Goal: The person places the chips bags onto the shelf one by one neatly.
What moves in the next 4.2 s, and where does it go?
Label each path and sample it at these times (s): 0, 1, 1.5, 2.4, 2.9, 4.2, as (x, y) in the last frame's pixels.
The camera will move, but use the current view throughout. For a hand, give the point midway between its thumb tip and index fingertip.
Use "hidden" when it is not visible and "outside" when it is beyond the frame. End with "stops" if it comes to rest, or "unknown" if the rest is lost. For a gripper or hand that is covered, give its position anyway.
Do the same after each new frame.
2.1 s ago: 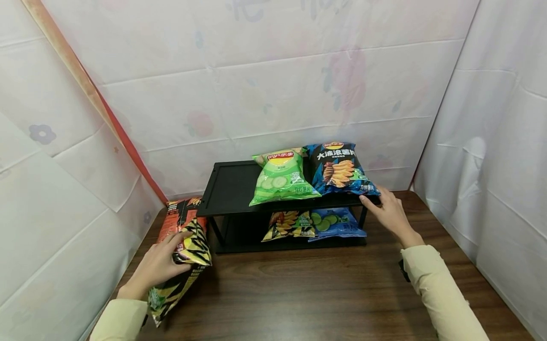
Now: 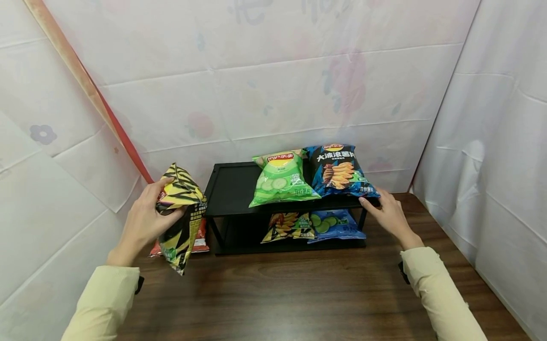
black and yellow chips bag: (181, 216) (200, 194) (213, 189) stops
left hand: (169, 195) (197, 165) (212, 165) (218, 167) (213, 182) (221, 179)

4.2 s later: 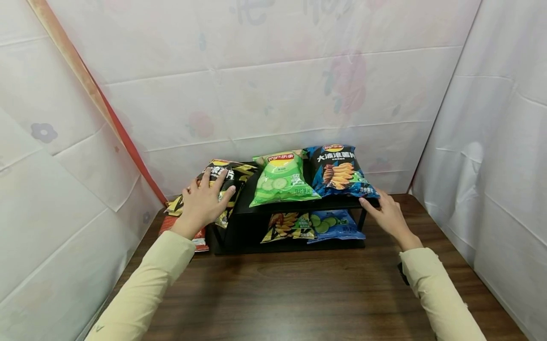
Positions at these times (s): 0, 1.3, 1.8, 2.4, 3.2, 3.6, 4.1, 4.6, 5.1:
black and yellow chips bag: (215, 190) (217, 191) (217, 186) (220, 181) (229, 176) stops
left hand: (221, 179) (208, 203) (207, 199) (212, 193) (225, 185) (227, 182) (228, 184) (226, 186) (219, 187)

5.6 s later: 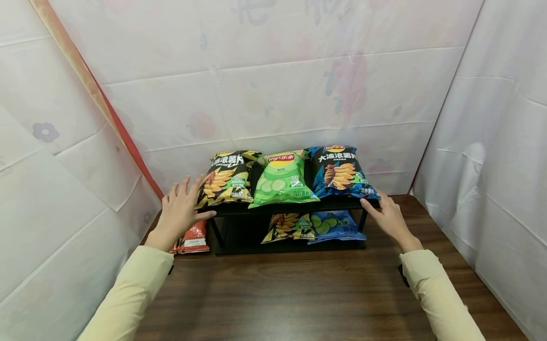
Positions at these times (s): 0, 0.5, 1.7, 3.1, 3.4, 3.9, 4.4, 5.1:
red and black chips bag: (188, 233) (188, 233) (188, 233) (181, 228) (179, 230) (177, 233) stops
left hand: (200, 194) (186, 204) (183, 235) (189, 238) (187, 241) (188, 244) (186, 245) (180, 242)

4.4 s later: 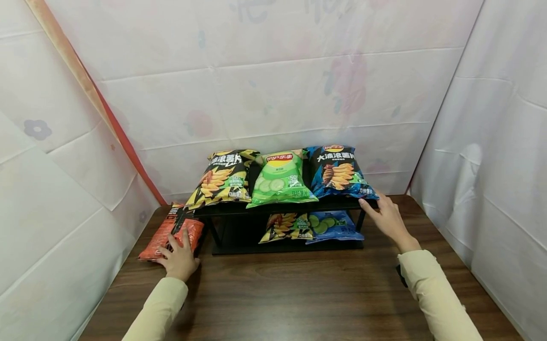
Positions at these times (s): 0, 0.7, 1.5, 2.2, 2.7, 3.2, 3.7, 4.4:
red and black chips bag: (174, 234) (172, 234) (172, 233) (173, 230) (177, 225) (181, 225) (184, 224) (187, 222)
left hand: (183, 245) (177, 242) (173, 233) (166, 226) (166, 223) (162, 222) (161, 219) (162, 217)

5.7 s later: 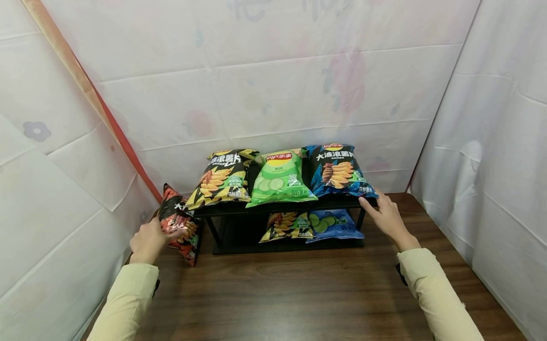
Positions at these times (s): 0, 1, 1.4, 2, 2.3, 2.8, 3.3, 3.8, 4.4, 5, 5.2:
red and black chips bag: (179, 225) (177, 233) (177, 235) (176, 235) (176, 236) (176, 235) (175, 236) (174, 237) (175, 236) (182, 238) (183, 239)
left hand: (163, 231) (154, 239) (154, 242) (162, 239) (171, 239) (178, 245) (176, 250) (179, 246) (179, 245) (184, 247) (185, 250)

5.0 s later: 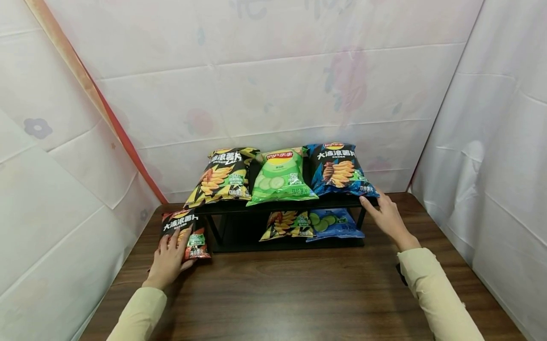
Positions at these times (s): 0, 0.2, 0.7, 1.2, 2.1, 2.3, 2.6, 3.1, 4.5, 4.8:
red and black chips bag: (182, 236) (183, 238) (183, 237) (183, 235) (180, 235) (179, 235) (177, 236) (174, 238) (172, 247) (174, 249)

